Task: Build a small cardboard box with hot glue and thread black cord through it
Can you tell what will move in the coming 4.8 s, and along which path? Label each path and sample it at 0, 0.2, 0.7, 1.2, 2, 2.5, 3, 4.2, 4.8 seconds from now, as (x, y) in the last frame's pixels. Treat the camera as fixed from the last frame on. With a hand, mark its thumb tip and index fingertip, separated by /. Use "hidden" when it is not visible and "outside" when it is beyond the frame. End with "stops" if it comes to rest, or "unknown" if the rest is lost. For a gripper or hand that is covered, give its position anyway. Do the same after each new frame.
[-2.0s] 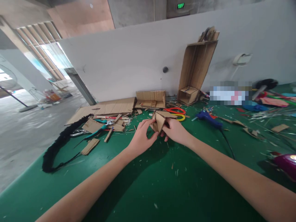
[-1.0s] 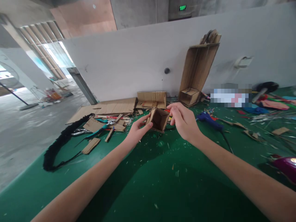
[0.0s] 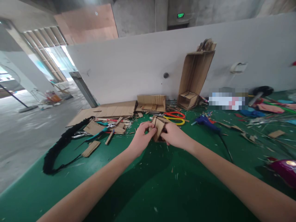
small open cardboard box: (158, 128) (157, 129) (154, 131) (160, 135) (163, 144) (157, 144) (155, 134) (157, 131) (155, 131)
blue hot glue gun: (207, 123) (207, 123) (207, 123) (207, 123) (207, 123) (207, 123) (207, 123) (204, 121) (215, 117)
left hand: (156, 128)/(155, 129) (151, 123)/(150, 124) (145, 120)/(144, 121) (162, 135)/(156, 123) (154, 130)/(160, 131) (151, 124)/(158, 124) (149, 120)/(149, 115) (152, 138)/(156, 127) (165, 157)/(161, 151)
right hand: (160, 133)/(155, 133) (160, 131)/(156, 132) (160, 128)/(157, 131) (162, 124)/(161, 126) (162, 131)/(163, 133) (160, 134)/(160, 134) (164, 130)/(165, 132) (209, 127)/(212, 127) (212, 124)/(215, 129)

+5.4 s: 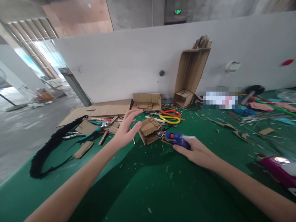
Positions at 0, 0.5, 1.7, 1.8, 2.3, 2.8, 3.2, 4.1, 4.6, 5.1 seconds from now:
blue hot glue gun: (176, 139) (172, 136) (169, 139) (170, 139) (168, 141) (169, 143) (170, 140) (166, 139) (168, 138) (168, 138)
left hand: (141, 123)/(144, 113) (146, 128)/(150, 122) stops
right hand: (173, 146)/(179, 151) (169, 142)/(170, 143) (167, 145)/(172, 150) (168, 144)/(172, 149) (166, 146)/(170, 147) (169, 150)/(174, 151) (170, 147)/(172, 147) (166, 145)/(170, 147) (167, 144)/(175, 147) (169, 145)/(176, 148)

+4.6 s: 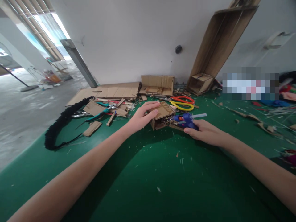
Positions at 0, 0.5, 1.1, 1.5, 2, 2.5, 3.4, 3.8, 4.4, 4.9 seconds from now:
blue hot glue gun: (185, 121) (186, 121) (187, 123) (189, 126) (176, 135) (177, 138) (176, 139) (178, 143) (177, 136) (181, 142)
right hand: (181, 128)/(188, 133) (183, 130)/(189, 134) (184, 132)/(189, 134) (185, 134)/(187, 134) (181, 138)/(178, 130) (180, 142)/(177, 134) (179, 142)/(177, 134) (183, 146)/(180, 137) (180, 139)/(176, 132) (184, 145)/(179, 137)

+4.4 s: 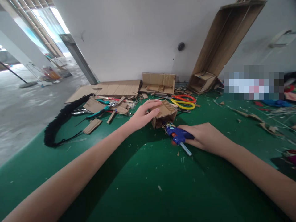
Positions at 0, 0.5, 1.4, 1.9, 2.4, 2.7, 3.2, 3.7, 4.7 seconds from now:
blue hot glue gun: (178, 135) (182, 141) (185, 123) (185, 120) (187, 120) (188, 122) (189, 123) (189, 119) (191, 121)
left hand: (159, 109)/(164, 105) (159, 110)/(165, 105) (159, 109)/(164, 105) (159, 109)/(164, 105) (159, 110)/(164, 104) (159, 109)/(164, 105) (168, 125)/(173, 121) (181, 130)/(182, 128) (136, 128)/(136, 123)
right hand: (181, 138)/(177, 130) (185, 144)/(180, 136) (182, 130)/(190, 133) (181, 128)/(188, 131) (184, 129)/(189, 133) (185, 130)/(189, 132) (187, 131)/(193, 134) (186, 129)/(197, 136) (188, 127)/(189, 134)

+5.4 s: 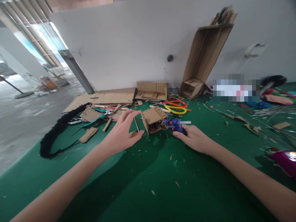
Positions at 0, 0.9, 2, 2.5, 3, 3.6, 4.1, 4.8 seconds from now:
small cardboard piece: hidden hidden hidden hidden (74, 150) (90, 132) stops
left hand: (142, 132)/(142, 113) (142, 127)/(151, 111) unknown
right hand: (172, 131)/(180, 136) (175, 135)/(183, 139) (172, 134)/(183, 138) (176, 135)/(186, 140) (175, 133)/(186, 139) (171, 132)/(182, 137) stops

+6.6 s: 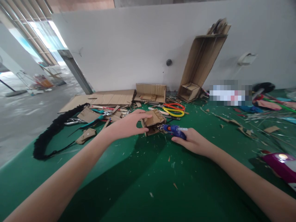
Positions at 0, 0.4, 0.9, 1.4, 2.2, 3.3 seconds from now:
small cardboard piece: (89, 133) (89, 133) hidden hidden (127, 128) (131, 130)
left hand: (149, 129)/(152, 116) (148, 129)/(152, 116) (131, 129)/(135, 117) unknown

